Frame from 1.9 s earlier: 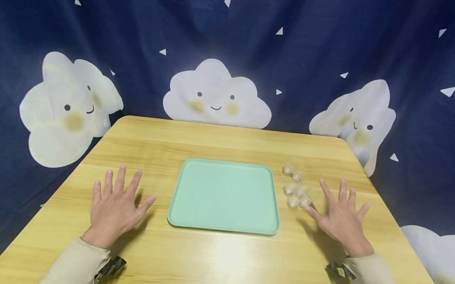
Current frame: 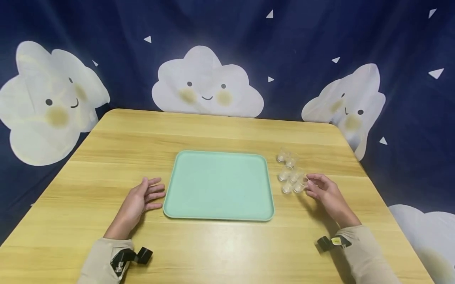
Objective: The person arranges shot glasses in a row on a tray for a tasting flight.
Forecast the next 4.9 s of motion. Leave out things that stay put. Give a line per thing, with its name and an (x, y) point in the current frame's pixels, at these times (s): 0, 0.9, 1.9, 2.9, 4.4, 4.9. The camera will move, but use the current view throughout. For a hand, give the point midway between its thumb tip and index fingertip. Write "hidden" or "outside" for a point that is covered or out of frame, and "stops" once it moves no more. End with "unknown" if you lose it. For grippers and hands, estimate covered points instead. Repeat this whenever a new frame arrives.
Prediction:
clear shot glass: (300, 186) (302, 186) (307, 187) (303, 177) (272, 169) (260, 169)
left hand: (152, 179) (165, 197) stops
right hand: (306, 181) (302, 186) (308, 184) (304, 173) (270, 164) (258, 162)

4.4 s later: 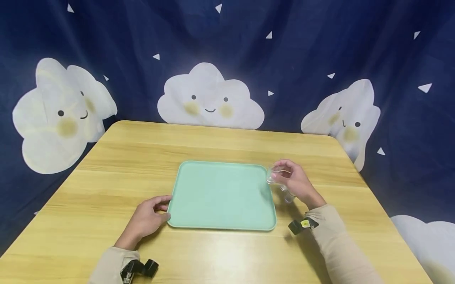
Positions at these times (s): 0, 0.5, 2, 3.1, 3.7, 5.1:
clear shot glass: (274, 177) (262, 176) (231, 172) (215, 173) (206, 173) (191, 178)
right hand: (271, 171) (260, 170) (228, 169) (211, 169) (202, 170) (186, 178)

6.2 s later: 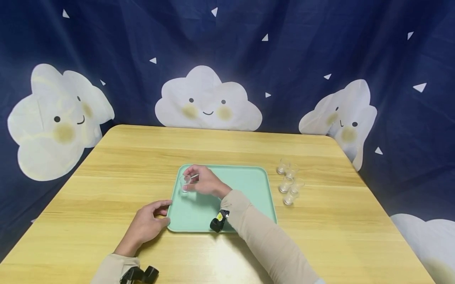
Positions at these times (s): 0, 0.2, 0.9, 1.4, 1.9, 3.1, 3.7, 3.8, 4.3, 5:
right hand: (181, 183) (181, 184) (180, 186) (179, 186) (184, 181) (218, 165) (237, 164) (240, 163) (259, 163) (284, 166)

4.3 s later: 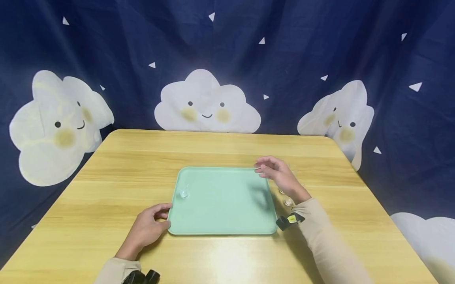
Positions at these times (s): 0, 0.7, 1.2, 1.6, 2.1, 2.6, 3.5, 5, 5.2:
right hand: (258, 164) (283, 166) (295, 171) (302, 178) (302, 184) (303, 188) (295, 194) (291, 197) (291, 197)

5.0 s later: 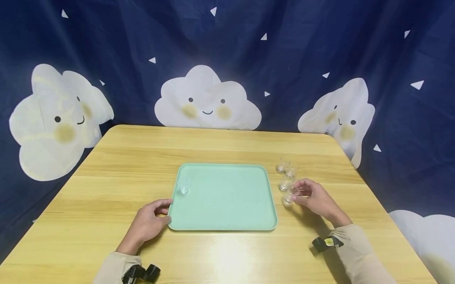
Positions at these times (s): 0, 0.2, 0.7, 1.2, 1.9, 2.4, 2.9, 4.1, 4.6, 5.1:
clear shot glass: (291, 196) (291, 197) (288, 193) (280, 188) (270, 185) (263, 182) (256, 181) (237, 180) (229, 179) (220, 181)
right hand: (292, 194) (291, 194) (289, 191) (281, 186) (270, 181) (260, 179) (253, 178) (234, 176) (225, 177) (217, 178)

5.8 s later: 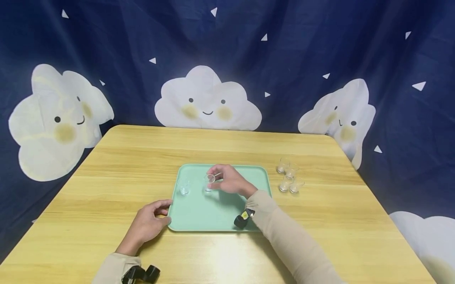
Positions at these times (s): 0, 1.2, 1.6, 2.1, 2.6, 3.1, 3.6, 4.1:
clear shot glass: (210, 184) (198, 186) stops
right hand: (205, 182) (194, 185) (193, 185) (194, 184) (207, 172) (227, 163) (252, 161) (271, 161)

